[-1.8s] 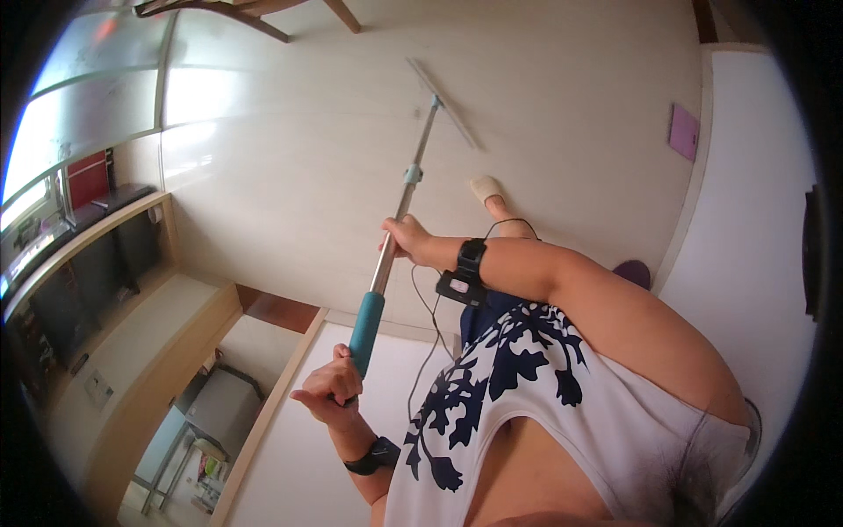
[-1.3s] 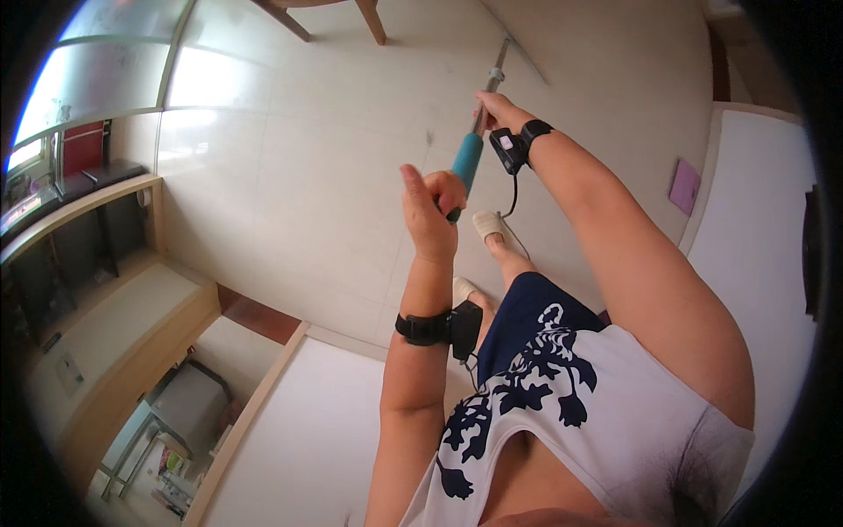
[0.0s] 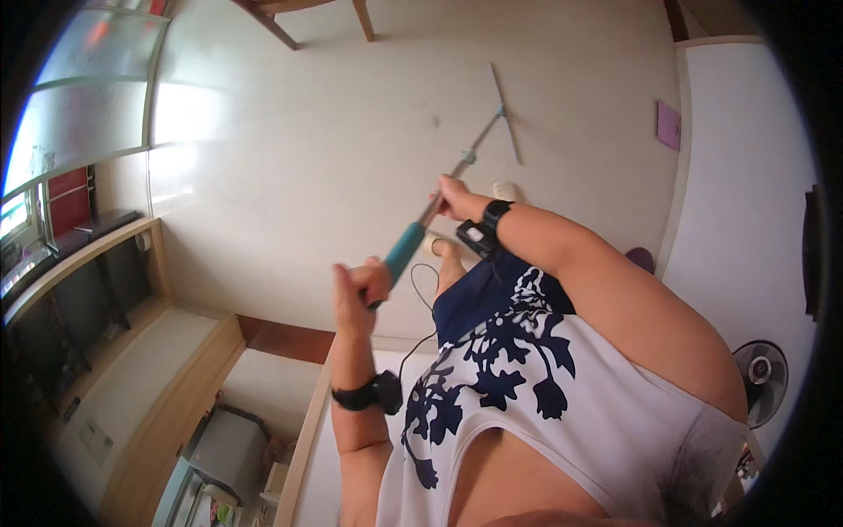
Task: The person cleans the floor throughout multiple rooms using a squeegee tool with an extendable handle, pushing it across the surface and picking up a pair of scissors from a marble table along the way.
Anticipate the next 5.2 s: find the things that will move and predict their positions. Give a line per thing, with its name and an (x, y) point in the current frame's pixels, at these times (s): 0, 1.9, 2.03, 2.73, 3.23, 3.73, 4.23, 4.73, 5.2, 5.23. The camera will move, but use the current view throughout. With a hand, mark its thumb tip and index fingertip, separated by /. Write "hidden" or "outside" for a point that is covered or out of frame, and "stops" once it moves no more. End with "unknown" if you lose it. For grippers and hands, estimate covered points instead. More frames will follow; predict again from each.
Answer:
long-handled floor squeegee with teal grip: (469, 157) (505, 165) (506, 160) (408, 150) (426, 154) (502, 142) (563, 186) (532, 166) (467, 115) (466, 113)
left hand: (329, 269)/(365, 303) (397, 244)/(417, 287) (385, 241)/(409, 283) (361, 297)/(388, 315) (379, 286)/(406, 315) (474, 154)/(492, 156) (434, 142)/(442, 150) (463, 136)/(468, 137) (501, 141)/(508, 136) (501, 141)/(508, 135)
right hand: (436, 180)/(433, 186) (466, 172)/(465, 177) (460, 166)/(459, 171) (380, 161)/(382, 168) (402, 151)/(398, 167) (476, 131)/(475, 125) (753, 275)/(748, 256) (665, 246)/(656, 242) (549, 198)/(559, 193) (549, 198)/(560, 198)

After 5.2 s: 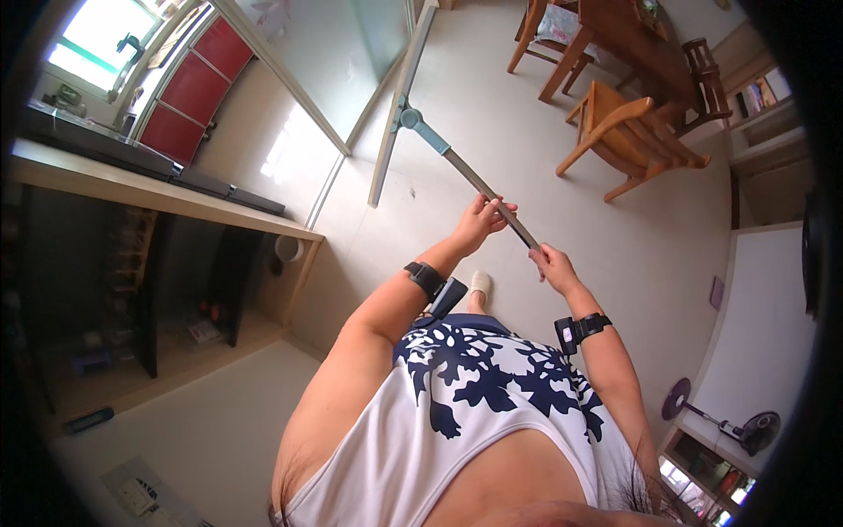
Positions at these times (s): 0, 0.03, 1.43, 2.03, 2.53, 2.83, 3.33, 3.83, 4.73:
long-handled floor squeegee with teal grip: (474, 179) (474, 177) (494, 192) (490, 179) (477, 149) (470, 121) (524, 128) (499, 175) (524, 257)
left hand: (496, 201)/(502, 200) (496, 199)/(503, 198) (336, 86)/(340, 92) (376, 114)/(378, 118) (424, 136)/(427, 140) (457, 157)/(459, 161) (413, 163)/(411, 162) (391, 171)/(384, 166) (387, 202)/(379, 195)
right hand: (530, 257)/(538, 258) (529, 256)/(539, 261) (563, 287)/(578, 297) (555, 275)/(570, 285) (537, 248)/(548, 259) (521, 217)/(531, 231) (556, 223)/(561, 235) (546, 262)/(555, 274) (548, 295)/(557, 298)

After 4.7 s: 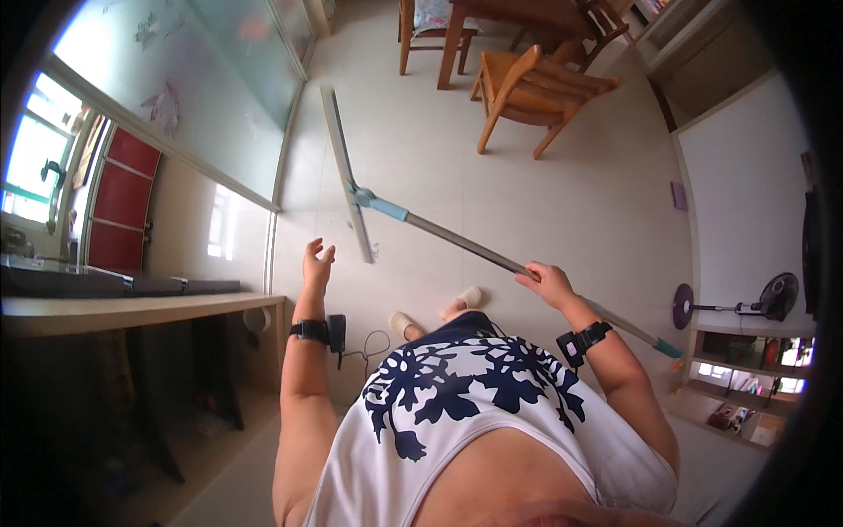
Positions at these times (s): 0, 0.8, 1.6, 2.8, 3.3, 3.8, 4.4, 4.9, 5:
long-handled floor squeegee with teal grip: (482, 252) (498, 344) (478, 326) (459, 336) (480, 322) (532, 331) (564, 325) (563, 320) (560, 305)
left hand: (334, 248)/(325, 243) (309, 227)/(310, 225) (380, 130)/(380, 132) (443, 134)/(439, 137) (452, 141)/(446, 145) (431, 145)/(428, 148) (470, 143)/(466, 146) (480, 152)/(477, 155) (467, 152)/(477, 152)
right hand: (520, 279)/(530, 278) (506, 376)/(512, 374) (438, 368)/(447, 371) (386, 358)/(386, 367) (396, 354)/(404, 361) (460, 359)/(464, 361) (474, 366)/(484, 370) (474, 361)/(491, 364) (470, 353)/(487, 356)

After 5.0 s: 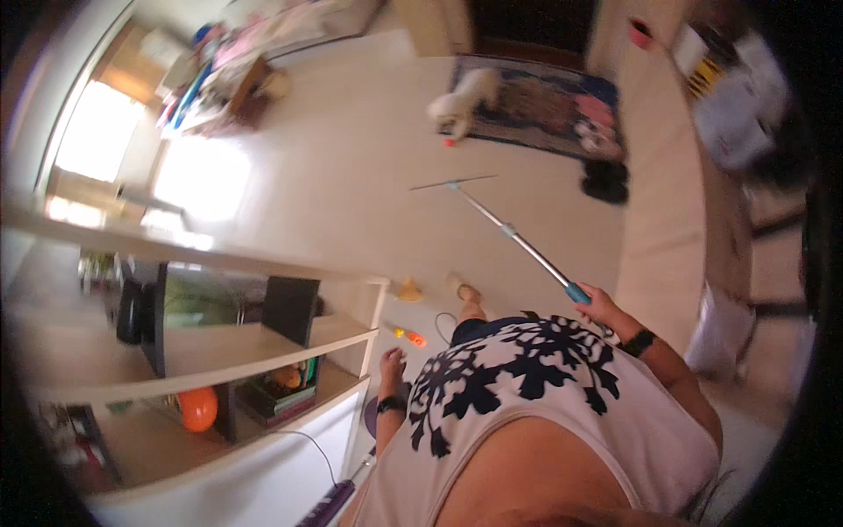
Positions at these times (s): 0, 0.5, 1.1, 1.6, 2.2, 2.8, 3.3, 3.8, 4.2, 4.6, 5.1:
long-handled floor squeegee with teal grip: (508, 231) (497, 232) (448, 169) (384, 163) (317, 155) (270, 148) (244, 148) (223, 151) (210, 152) (203, 150) (194, 149)
left hand: (403, 355)/(400, 348) (418, 317)/(420, 313) (408, 340)/(413, 340) (377, 326)/(381, 326) (357, 331)/(361, 331) (329, 299)/(333, 299) (283, 283)/(289, 285) (303, 310)/(308, 306) (222, 263)/(226, 264) (233, 269)/(238, 269) (231, 267)/(234, 266)
right hand: (578, 307)/(575, 285) (586, 298)/(582, 275) (540, 199)/(529, 181) (458, 165)/(457, 154) (375, 142)/(372, 136) (309, 123)/(310, 122) (272, 126)/(274, 125) (243, 133)/(247, 135) (227, 134)/(233, 134) (218, 133)/(222, 135) (205, 136)/(208, 137)

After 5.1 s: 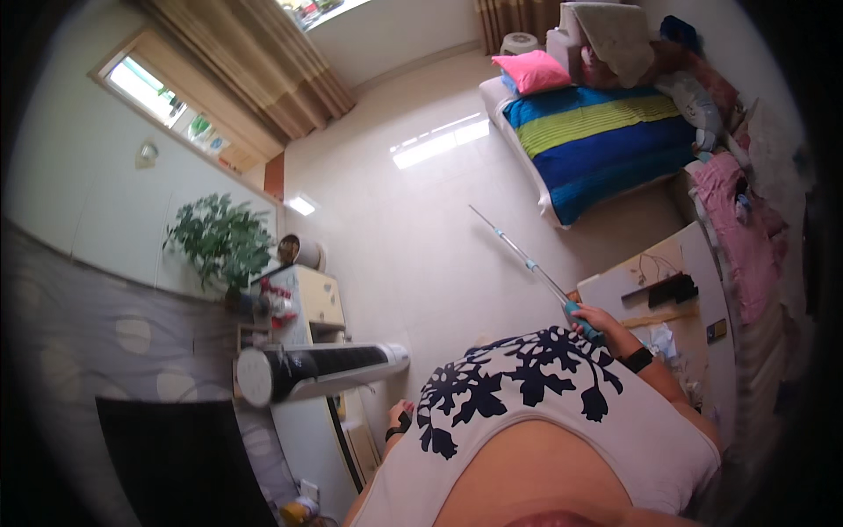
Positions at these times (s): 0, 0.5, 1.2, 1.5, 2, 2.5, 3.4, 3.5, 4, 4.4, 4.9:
long-handled floor squeegee with teal grip: (531, 263) (510, 216) (479, 134) (467, 122) (488, 109) (492, 102) (495, 67) (497, 73) (494, 75) (512, 77) (616, 83)
left hand: (403, 400)/(406, 400) (385, 328)/(388, 329) (380, 298)/(384, 302) (360, 227)/(362, 232) (365, 238)/(366, 243) (364, 156)/(365, 161) (391, 102)/(391, 106) (396, 100)/(395, 105) (443, 69)/(443, 73) (427, 79)/(426, 84) (432, 81)/(432, 85)
right hand: (575, 313)/(572, 309) (553, 264)/(551, 260) (518, 163)/(519, 171) (505, 148)/(505, 156) (517, 131)/(516, 137) (512, 123)/(514, 128) (509, 89)/(513, 97) (507, 91)/(511, 103) (476, 74)/(479, 89) (488, 82)/(480, 83) (596, 99)/(592, 103)

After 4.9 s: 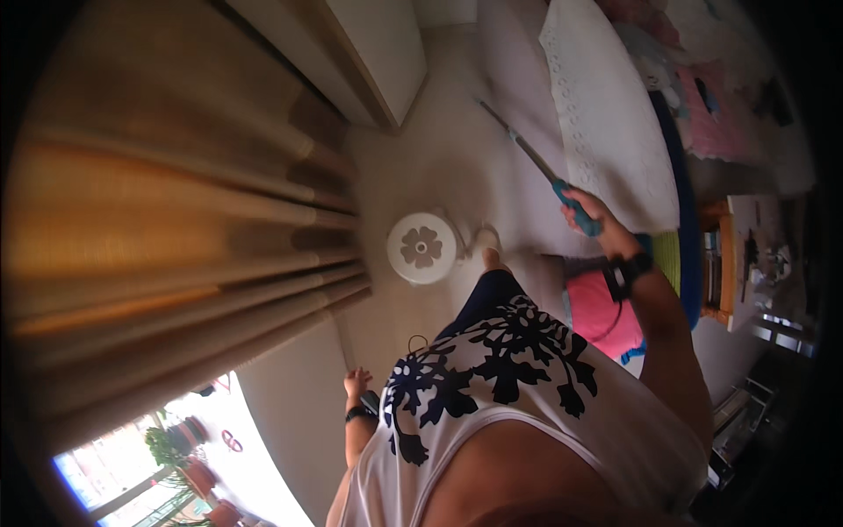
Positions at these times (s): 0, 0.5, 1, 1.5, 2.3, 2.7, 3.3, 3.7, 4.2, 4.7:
long-handled floor squeegee with teal grip: (519, 140) (471, 26) (477, 49) (514, 143) (472, 172) (472, 252) (475, 213) (467, 226) (490, 256) (424, 170)
left hand: (363, 369)/(363, 368) (372, 352)/(375, 352) (375, 348)/(378, 349) (384, 344)/(387, 343) (373, 340)/(375, 340) (375, 346)/(377, 347) (353, 300)/(355, 301) (341, 289)/(343, 291) (351, 315)/(353, 315) (353, 328)/(355, 330)
right hand: (565, 191)/(564, 198) (499, 63)/(499, 53) (501, 102)/(505, 92) (548, 215)/(549, 203) (521, 224)/(521, 210) (541, 305)/(539, 288) (546, 307)/(546, 290) (540, 306)/(542, 289) (554, 321)/(552, 307) (476, 213)/(478, 204)

